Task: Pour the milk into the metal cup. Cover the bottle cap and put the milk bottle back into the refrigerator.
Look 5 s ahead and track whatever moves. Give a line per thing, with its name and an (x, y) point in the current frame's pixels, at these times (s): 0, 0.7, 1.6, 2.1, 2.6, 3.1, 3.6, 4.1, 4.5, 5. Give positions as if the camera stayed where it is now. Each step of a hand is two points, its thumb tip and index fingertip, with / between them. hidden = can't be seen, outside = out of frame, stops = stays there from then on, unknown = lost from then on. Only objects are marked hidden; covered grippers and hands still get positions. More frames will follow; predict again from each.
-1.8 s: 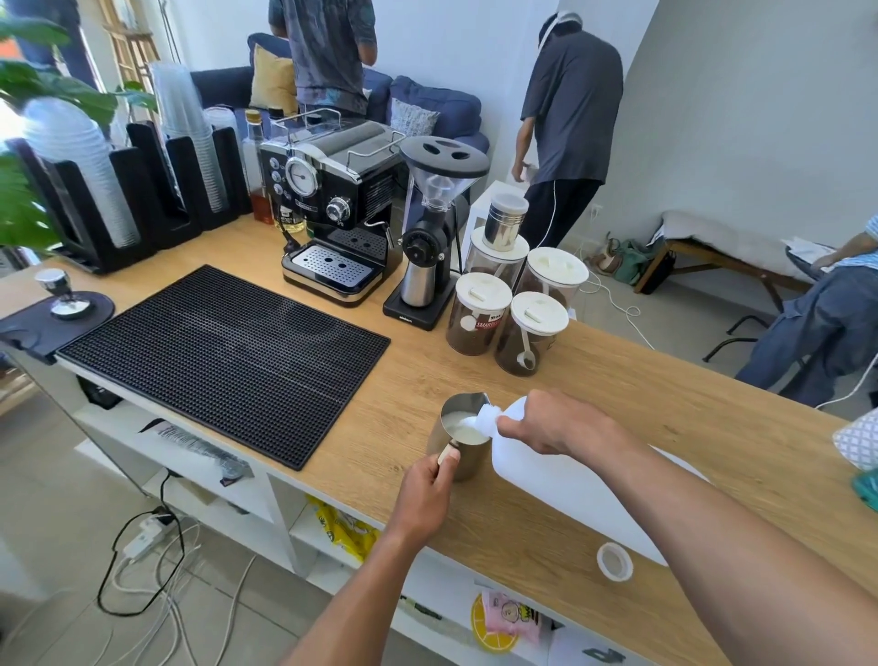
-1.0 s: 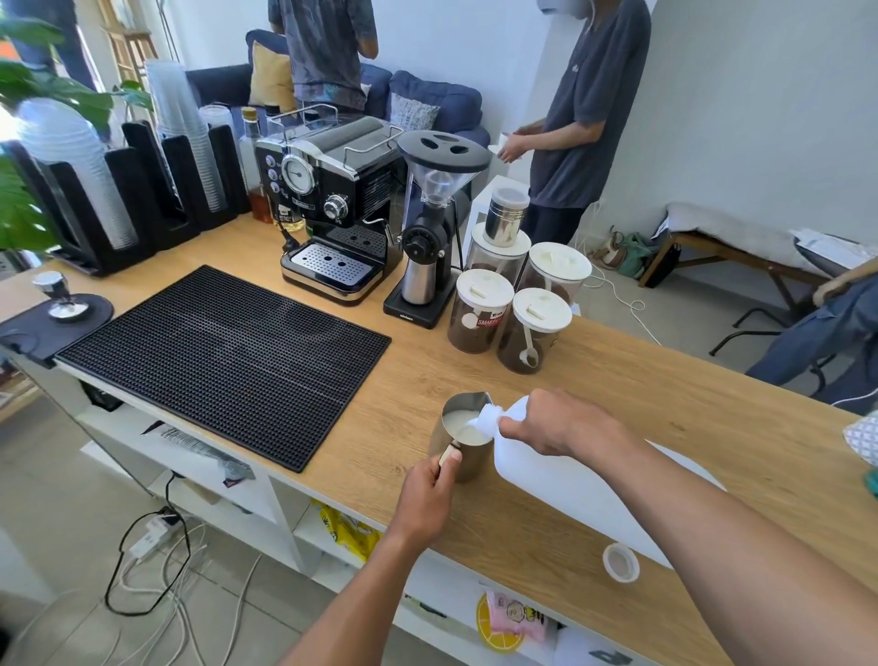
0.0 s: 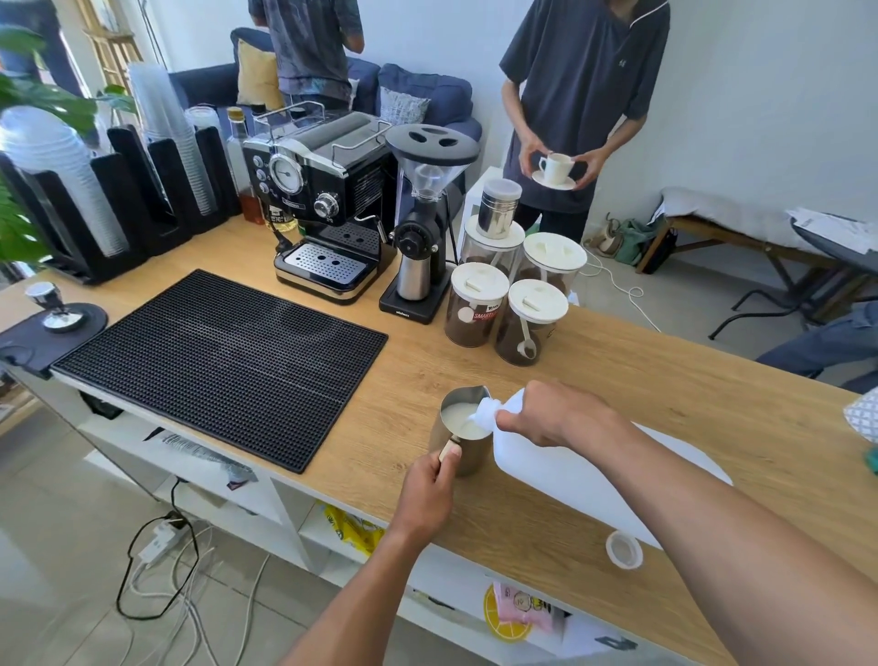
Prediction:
white plastic milk bottle: (582, 475) (568, 479) (531, 424) (485, 416) (501, 437) (518, 441) (522, 446) stops
small white bottle cap: (624, 549) (624, 549) (624, 549) (624, 549) (624, 549) (621, 548) (618, 546) (611, 418) (599, 388) (557, 381)
left hand: (458, 446)/(443, 480) (458, 446)/(441, 482) (432, 415)/(410, 443) (406, 411)/(401, 443) (423, 397)/(406, 396) (526, 472)/(493, 384) (529, 480)/(499, 402) stops
right hand: (503, 411)/(539, 423) (507, 412)/(541, 429) (513, 328)/(541, 373) (513, 367)/(525, 425) (551, 411)/(536, 462) (602, 499)/(596, 490) (605, 549)/(622, 519) (586, 423)/(614, 385) (575, 408)/(590, 350) (535, 404)/(540, 355)

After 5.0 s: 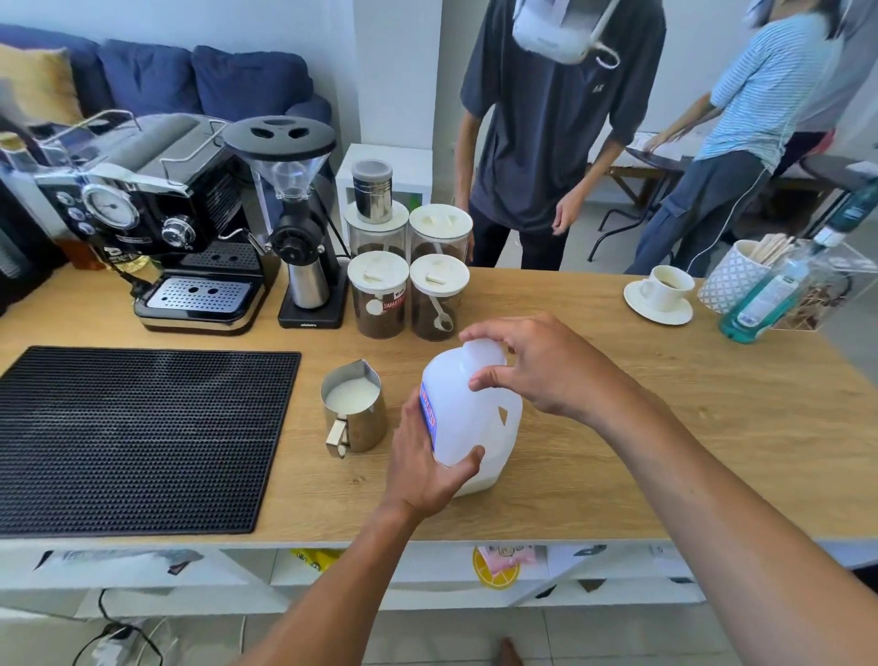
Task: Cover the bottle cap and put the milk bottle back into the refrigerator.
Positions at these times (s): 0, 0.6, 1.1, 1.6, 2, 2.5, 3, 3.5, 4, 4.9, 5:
white plastic milk bottle: (472, 417) (469, 418) (469, 420) (467, 425) (468, 420) (467, 419) (469, 423) (481, 432) (677, 533) hidden hidden
small white bottle cap: (481, 354) (482, 357) (482, 358) (480, 366) (480, 351) (485, 354) (487, 360) (498, 361) (728, 423) hidden hidden
left hand: (484, 445)/(431, 384) (483, 447)/(430, 382) (483, 449)/(432, 383) (482, 450)/(433, 385) (482, 448)/(433, 383) (483, 448)/(433, 384) (486, 450)/(438, 386) (497, 463)/(456, 392) (698, 543)/(651, 464) unknown
right hand: (468, 382)/(459, 333) (485, 376)/(449, 348) (483, 379)/(452, 348) (481, 382)/(446, 352) (446, 360)/(489, 347) (472, 371)/(466, 329) (462, 375)/(479, 339) (507, 417)/(514, 395) (738, 498)/(732, 525) unknown

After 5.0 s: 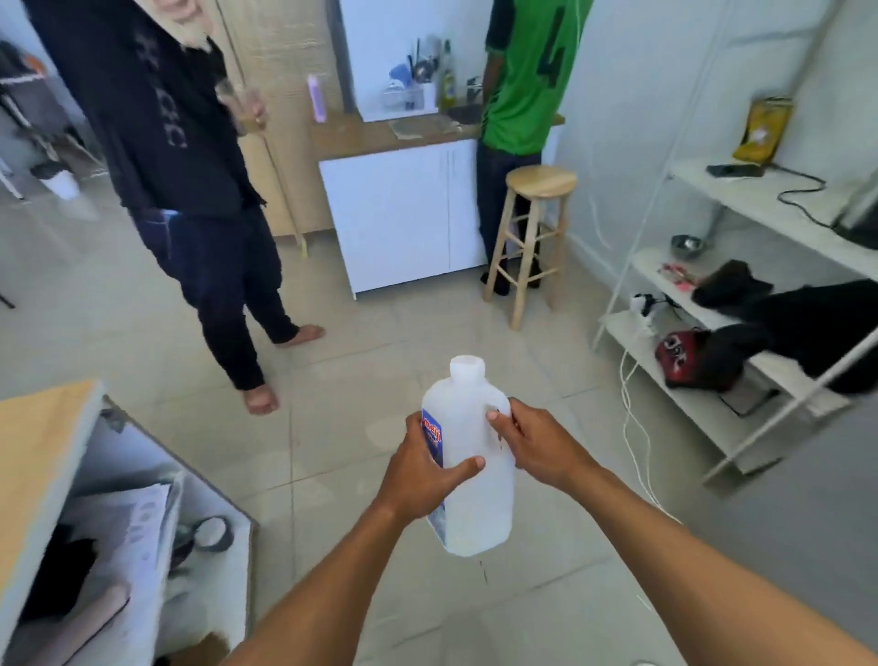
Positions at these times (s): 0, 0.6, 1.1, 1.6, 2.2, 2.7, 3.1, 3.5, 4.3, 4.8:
white plastic milk bottle: (469, 460) (645, 402) (848, 388) outside outside outside outside outside outside outside
small white bottle cap: (466, 368) (684, 322) outside outside outside outside outside outside outside outside
gray lower refrigerator door: (816, 549) (816, 549) (816, 549) (816, 549) outside outside outside outside outside outside
left hand: (485, 462)/(439, 418) (659, 401)/(637, 351) outside/(861, 332) outside outside outside outside/(877, 257) outside outside outside
right hand: (488, 408)/(492, 425) (689, 372)/(688, 391) outside outside outside outside outside outside outside unknown

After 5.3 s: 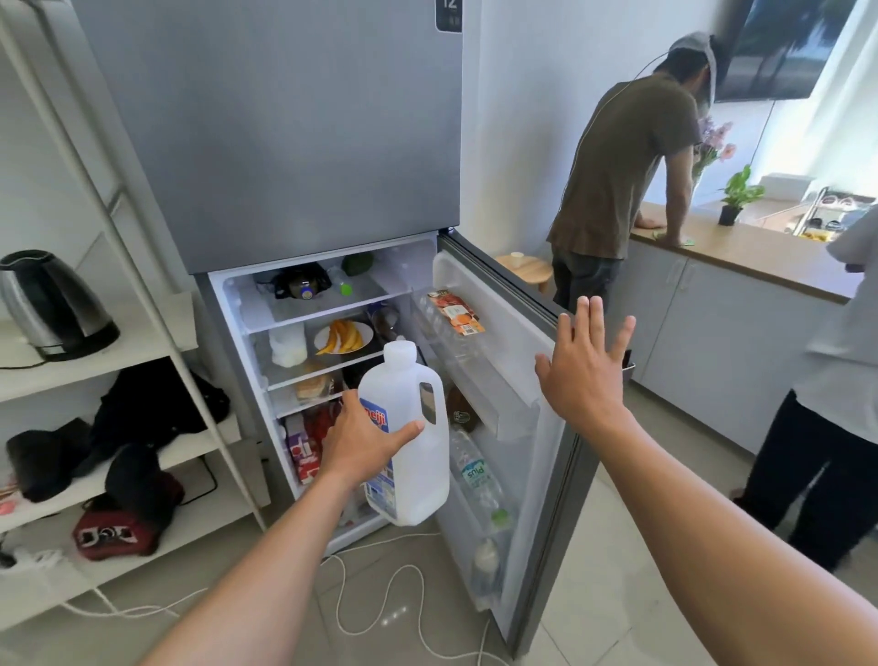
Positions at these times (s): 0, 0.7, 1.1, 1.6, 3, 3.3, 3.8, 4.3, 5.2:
white plastic milk bottle: (403, 438) (377, 525) (398, 498) (432, 489) (448, 496) hidden hidden hidden hidden
small white bottle cap: (399, 352) (361, 484) (388, 494) (428, 486) (456, 485) hidden hidden hidden hidden
gray lower refrigerator door: (514, 433) (532, 407) (532, 407) (532, 407) (532, 407) (532, 407) (532, 407) (525, 429) (474, 425)
left hand: (421, 423)/(370, 398) (387, 531)/(352, 484) (411, 520)/(382, 490) (429, 507)/(420, 493) (420, 504)/(422, 504) (379, 483)/(383, 497) (378, 397)/(384, 404) (508, 407)/(508, 390) (416, 415)/(417, 412)
right hand: (543, 354)/(567, 316) (388, 507)/(385, 499) (421, 501)/(414, 491) (440, 504)/(445, 500) (446, 516)/(447, 518) (411, 480)/(405, 495) (432, 346)/(429, 367) (536, 331)/(547, 315) (485, 333)/(476, 340)

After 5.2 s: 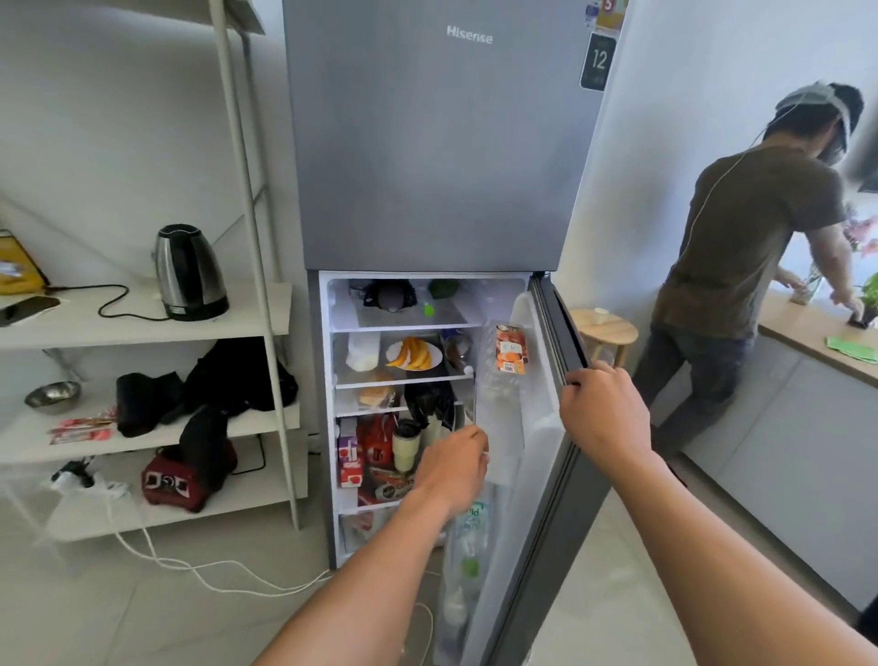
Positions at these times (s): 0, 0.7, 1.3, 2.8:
gray lower refrigerator door: (528, 474) (476, 457) (463, 426) (456, 386)
left hand: (486, 449)/(487, 446) (407, 416)/(417, 411) (347, 288)/(350, 274) (304, 246)/(358, 214)
right hand: (580, 384)/(567, 388) (487, 368)/(474, 359) (401, 343)/(400, 319) (361, 296)/(342, 283)

